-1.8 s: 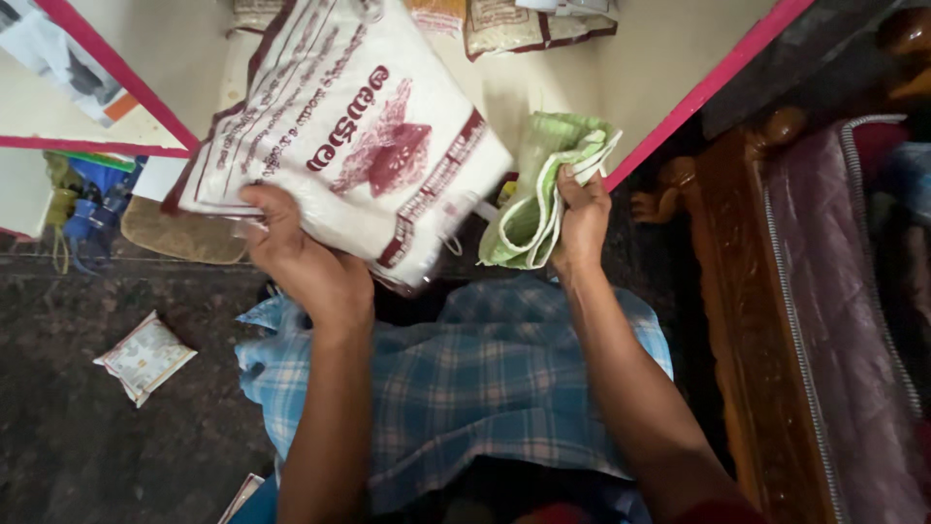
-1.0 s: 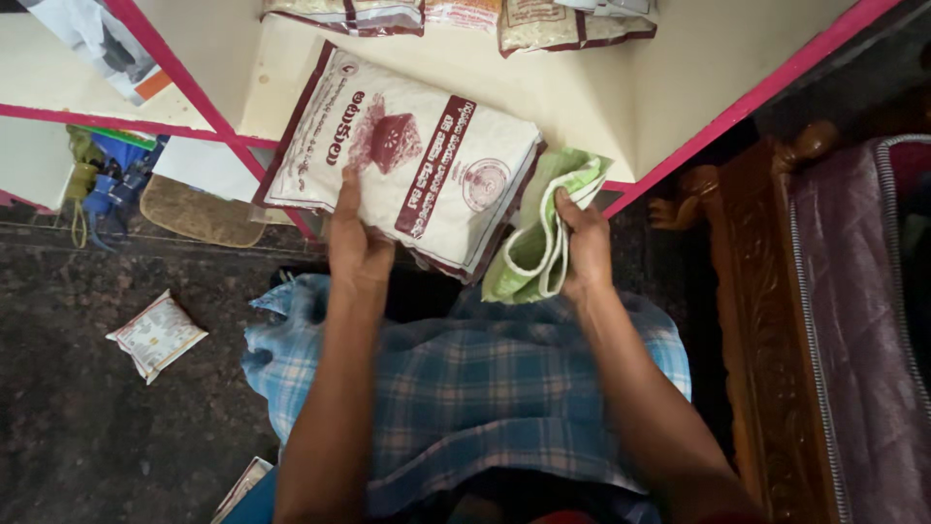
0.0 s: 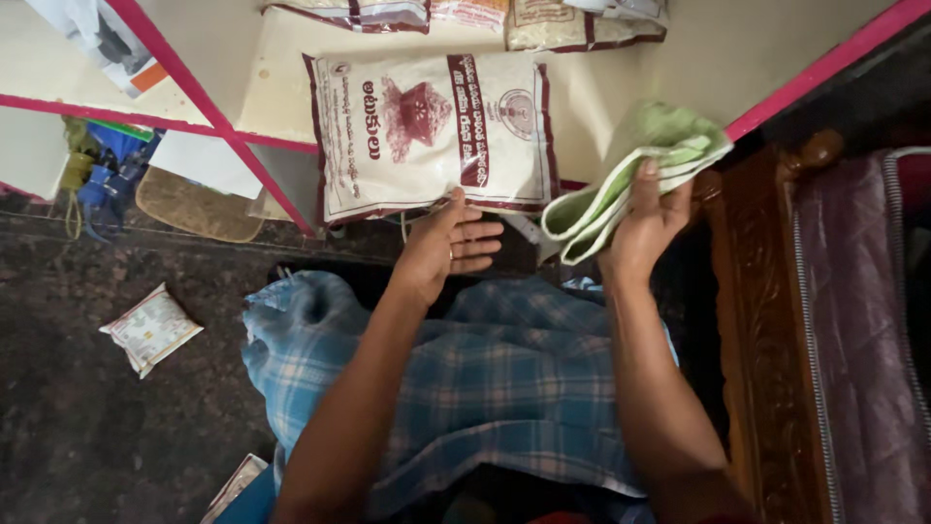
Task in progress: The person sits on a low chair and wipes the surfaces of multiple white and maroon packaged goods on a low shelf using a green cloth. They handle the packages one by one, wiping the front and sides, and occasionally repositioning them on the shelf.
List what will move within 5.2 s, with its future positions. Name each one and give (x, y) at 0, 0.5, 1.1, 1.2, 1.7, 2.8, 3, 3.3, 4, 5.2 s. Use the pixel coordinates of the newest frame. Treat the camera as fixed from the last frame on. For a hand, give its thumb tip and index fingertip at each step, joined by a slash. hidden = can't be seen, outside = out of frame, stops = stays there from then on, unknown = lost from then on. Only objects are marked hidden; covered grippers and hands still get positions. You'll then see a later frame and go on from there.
large white and maroon food packet: (432, 137) (415, 119) (394, 120) (375, 121) (413, 132) (385, 108) (399, 109) (393, 101) (405, 111) (406, 117)
green cloth: (637, 175) (505, 167) (484, 130) (454, 127) (380, 82) (467, 161) (461, 176) (467, 156) (526, 166) (479, 157)
left hand: (454, 191)/(475, 210) (351, 178)/(381, 189) (300, 183)/(279, 169) (302, 184)/(285, 170) (307, 190)/(314, 178) (328, 181)/(322, 169) (328, 186)/(321, 172) (333, 182)/(328, 171) (445, 201)/(455, 139) (462, 205)/(465, 190)
right hand: (649, 165)/(656, 148) (451, 186)/(455, 142) (433, 134)/(446, 87) (398, 144)/(401, 95) (302, 97)/(304, 60) (425, 189)/(422, 135) (431, 209)/(405, 164) (444, 188)/(416, 135) (541, 173)/(529, 132) (470, 173)/(482, 134)

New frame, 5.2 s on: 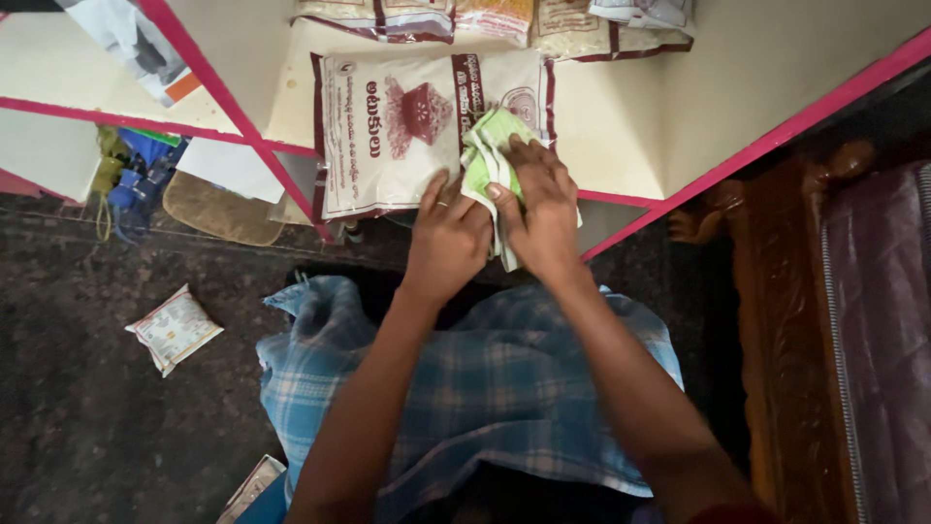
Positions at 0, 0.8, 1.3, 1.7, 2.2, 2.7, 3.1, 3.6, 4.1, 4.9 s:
large white and maroon food packet: (431, 131) (429, 125) (420, 127) (420, 127) (416, 122) (413, 124) (416, 123) (415, 122) (410, 128) (421, 128)
green cloth: (502, 172) (511, 166) (525, 170) (499, 168) (498, 170) (499, 171) (501, 170) (493, 157) (474, 89) (489, 81)
left hand: (483, 219)/(486, 204) (441, 204)/(398, 164) (339, 224)/(302, 192) (304, 221)/(319, 199) (330, 196)/(331, 187) (324, 200)/(334, 196) (308, 200)/(291, 184) (422, 229)/(394, 167) (419, 226)/(401, 169) (412, 219)/(400, 169)
right hand: (493, 187)/(505, 150) (500, 192)/(510, 151) (508, 180)/(522, 141) (476, 197)/(473, 156) (480, 200)/(472, 158) (486, 201)/(472, 159) (482, 199)/(473, 159) (463, 183)/(474, 137) (427, 95)/(441, 59) (428, 65)/(448, 39)

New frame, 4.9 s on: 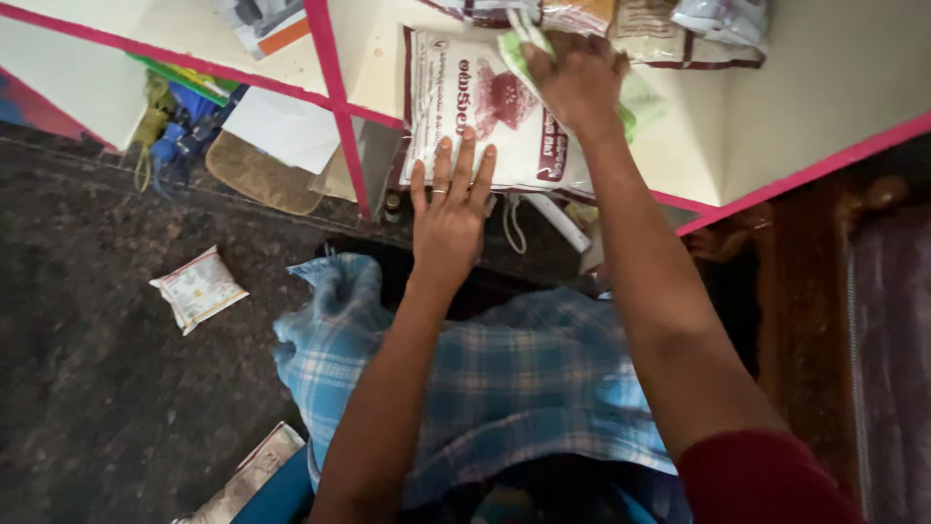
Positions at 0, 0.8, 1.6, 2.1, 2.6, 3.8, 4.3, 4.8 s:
large white and maroon food packet: (509, 111) (511, 121) (501, 127) (504, 125) (490, 113) (475, 89) (470, 83) (475, 91)
green cloth: (579, 76) (576, 179) (571, 185) (568, 188) (629, 196) (623, 193) (641, 180) (606, 167)
left hand: (486, 197)/(490, 146) (487, 208)/(490, 155) (475, 198)/(493, 139) (514, 194)/(539, 141) (504, 167)/(551, 124) (494, 173)/(538, 118) (557, 179)/(560, 155) (534, 208)/(551, 167)
right hand: (526, 50)/(544, 29) (535, 212)/(553, 156) (557, 221)/(550, 167) (591, 225)/(576, 177) (642, 209)/(653, 173) (637, 197)/(649, 166) (647, 186)/(659, 166) (615, 182)/(632, 144)

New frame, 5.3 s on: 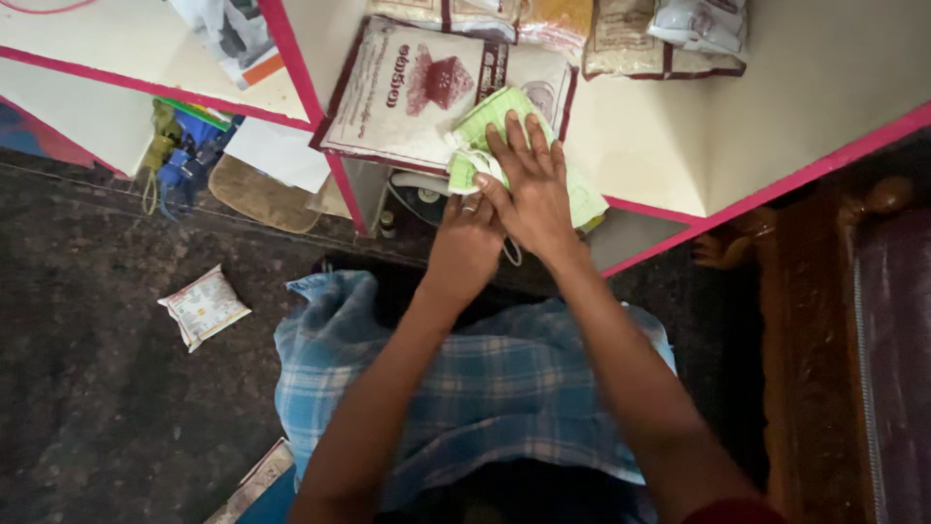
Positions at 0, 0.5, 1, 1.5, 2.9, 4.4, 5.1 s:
large white and maroon food packet: (444, 99) (442, 101) (419, 91) (444, 103) (449, 101) (447, 95) (457, 109)
green cloth: (516, 153) (512, 82) (476, 137) (451, 63) (533, 122) (490, 151) (425, 109)
left hand: (499, 230)/(501, 203) (495, 215)/(503, 180) (407, 166)/(383, 134) (425, 169)/(398, 133) (452, 201)/(426, 141) (407, 174)/(368, 141) (378, 163)/(347, 140)
right hand: (481, 177)/(492, 130) (472, 89)/(483, 49) (434, 166)/(429, 116) (391, 69)/(404, 28) (497, 130)/(522, 89) (459, 187)/(438, 142) (382, 131)/(371, 94)

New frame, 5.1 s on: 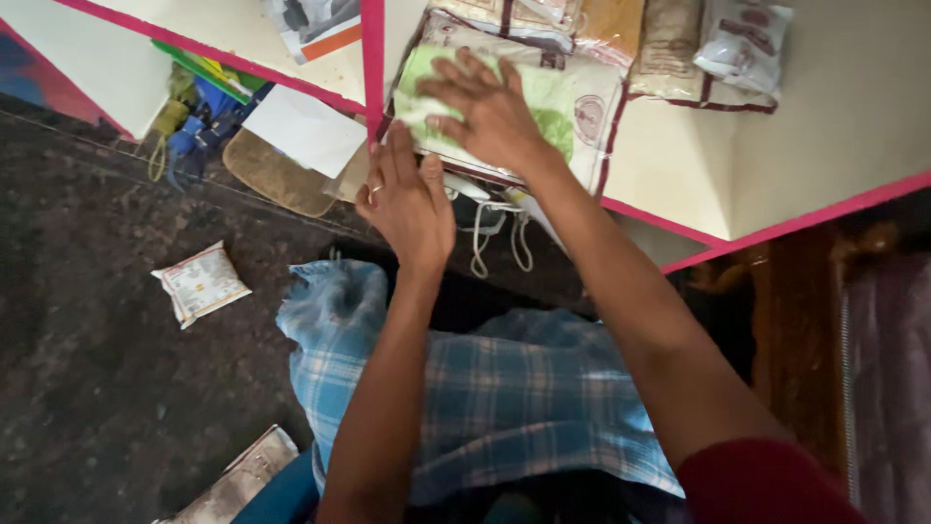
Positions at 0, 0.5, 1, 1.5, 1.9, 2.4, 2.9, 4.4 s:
green cloth: (477, 105) (575, 74) (580, 116) (581, 162) (568, 91) (473, 139) (580, 189) (581, 162)
left hand: (433, 153)/(399, 126) (449, 166)/(414, 131) (450, 176)/(413, 131) (450, 176)/(413, 130) (453, 166)/(413, 134) (429, 146)/(372, 118) (506, 233)/(514, 217) (508, 360)/(494, 332)
right hand: (432, 122)/(424, 83) (519, 47)/(541, 26) (554, 115)/(577, 83) (542, 164)/(563, 121) (529, 79)/(549, 46) (423, 156)/(416, 107) (535, 202)/(545, 158) (552, 168)/(558, 132)

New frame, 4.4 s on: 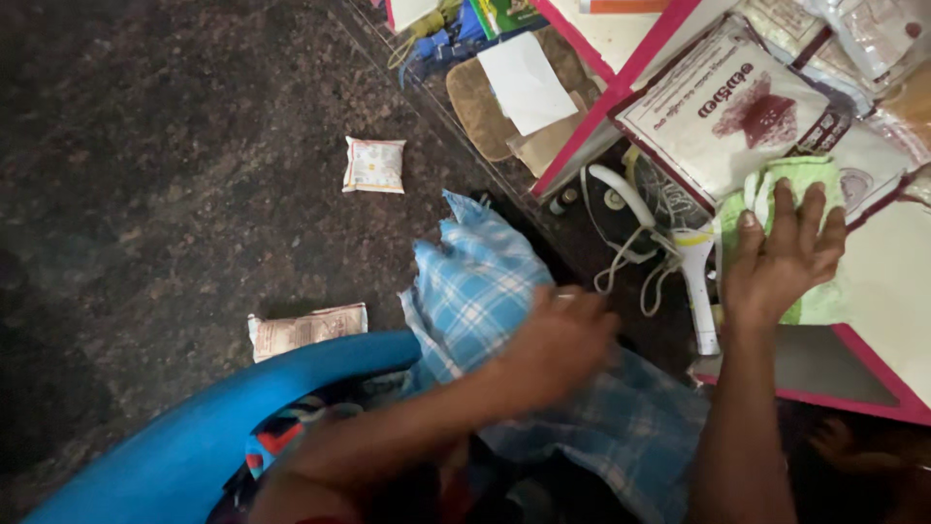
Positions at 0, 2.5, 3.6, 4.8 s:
green cloth: (786, 233) hidden (734, 289) outside
beige food packet with maroon print: (307, 330) (280, 353) (441, 243) (802, 195)
left hand: (620, 364)/(618, 334) (331, 313)/(342, 297) (372, 202)/(375, 214) (680, 107)/(686, 109)

